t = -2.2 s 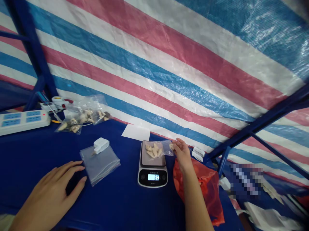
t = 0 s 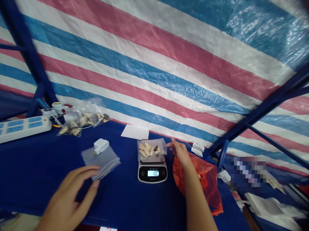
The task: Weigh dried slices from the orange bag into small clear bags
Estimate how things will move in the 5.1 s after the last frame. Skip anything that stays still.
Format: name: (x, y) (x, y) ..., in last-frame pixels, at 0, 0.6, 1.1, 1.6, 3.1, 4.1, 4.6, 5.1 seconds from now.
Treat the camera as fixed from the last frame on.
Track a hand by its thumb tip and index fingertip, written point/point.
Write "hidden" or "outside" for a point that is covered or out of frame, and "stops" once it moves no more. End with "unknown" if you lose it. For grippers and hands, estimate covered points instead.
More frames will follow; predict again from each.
small clear bag of dried slices: (152, 149) (155, 146) (151, 149) (154, 140) (118, 142) (112, 130) (108, 129) (108, 129)
handful of pale dried slices: (146, 150) (151, 149) (148, 150) (151, 141) (118, 149) (123, 147) (126, 144) (126, 144)
right hand: (172, 138)/(167, 146) (157, 150)/(154, 150) (157, 153)/(157, 154) (166, 141)/(162, 140) (152, 148)/(155, 150) stops

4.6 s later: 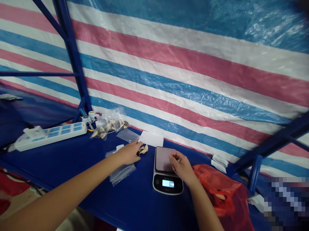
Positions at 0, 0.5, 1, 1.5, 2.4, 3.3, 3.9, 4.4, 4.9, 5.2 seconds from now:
small clear bag of dried slices: (127, 135) (127, 135) (127, 135) (127, 135) hidden (158, 139) (174, 147) (170, 151) (172, 157) (167, 159)
handful of pale dried slices: (143, 150) (143, 149) (147, 144) (172, 160) (177, 151) (176, 155) (176, 154) hidden hidden hidden
left hand: (140, 158)/(143, 146) (130, 148)/(141, 142) (147, 148)/(146, 149) (176, 148)/(175, 154) unknown
right hand: (168, 155)/(171, 159) (168, 156)/(170, 159) (170, 154)/(172, 158) (174, 148)/(168, 153) (179, 146)/(175, 152) (173, 153)/(172, 160) (177, 147)/(173, 152) (177, 153)/(174, 149) (179, 143)/(177, 136) (176, 141)/(181, 143)

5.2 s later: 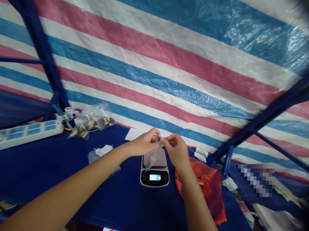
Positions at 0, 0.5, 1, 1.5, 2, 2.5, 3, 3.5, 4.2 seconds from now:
small clear bag of dried slices: (152, 156) (151, 157) (150, 160) (150, 158) (153, 156) (155, 151) (152, 152) (155, 151) (158, 151)
handful of pale dried slices: hidden hidden (149, 163) (149, 161) (151, 159) (151, 147) (150, 149) (151, 149) (153, 148)
single pale dried slice: hidden hidden hidden hidden hidden hidden hidden (174, 148) (167, 158)
left hand: (161, 144)/(159, 139) (159, 146)/(159, 141) (159, 147)/(157, 142) (154, 142)/(152, 137) (151, 131)/(148, 133) (147, 138)/(146, 138) (143, 138)/(150, 141) (145, 144)/(147, 138) (146, 145)/(147, 144)
right hand: (161, 138)/(167, 140) (160, 140)/(166, 146) (162, 146)/(159, 138) (160, 148)/(159, 156) (162, 139)/(162, 134) (169, 145)/(172, 147) (163, 148)/(164, 153) (176, 148)/(178, 153) (170, 157)/(171, 162)

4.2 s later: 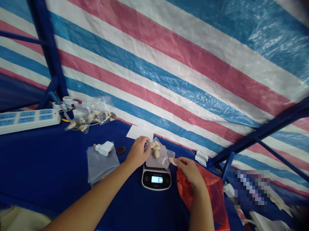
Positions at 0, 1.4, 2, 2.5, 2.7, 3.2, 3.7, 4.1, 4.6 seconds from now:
small clear bag of dried slices: (161, 153) (161, 153) (161, 153) (161, 153) (161, 153) (161, 153) (160, 154) (137, 130) (65, 118)
handful of pale dried slices: (156, 150) (156, 150) (156, 150) (156, 150) (156, 150) (156, 150) (158, 150) (135, 132) (64, 122)
single pale dried slice: (173, 161) (176, 164) (164, 151) (164, 151) (164, 151) (164, 151) hidden hidden hidden
left hand: (149, 145)/(150, 144) (150, 144)/(151, 144) (149, 141)/(149, 141) (149, 141)/(137, 148) (150, 142)/(138, 151) (154, 147)/(143, 154) (155, 148)/(145, 157) (155, 154)/(150, 162) (155, 154)/(153, 157)
right hand: (174, 159)/(174, 165) (179, 163)/(181, 167) (185, 153)/(184, 155) (186, 151)/(194, 163) (189, 151)/(196, 164) (178, 150)/(179, 155) (170, 150)/(174, 151) (144, 120)/(139, 115) (92, 100)/(86, 97)

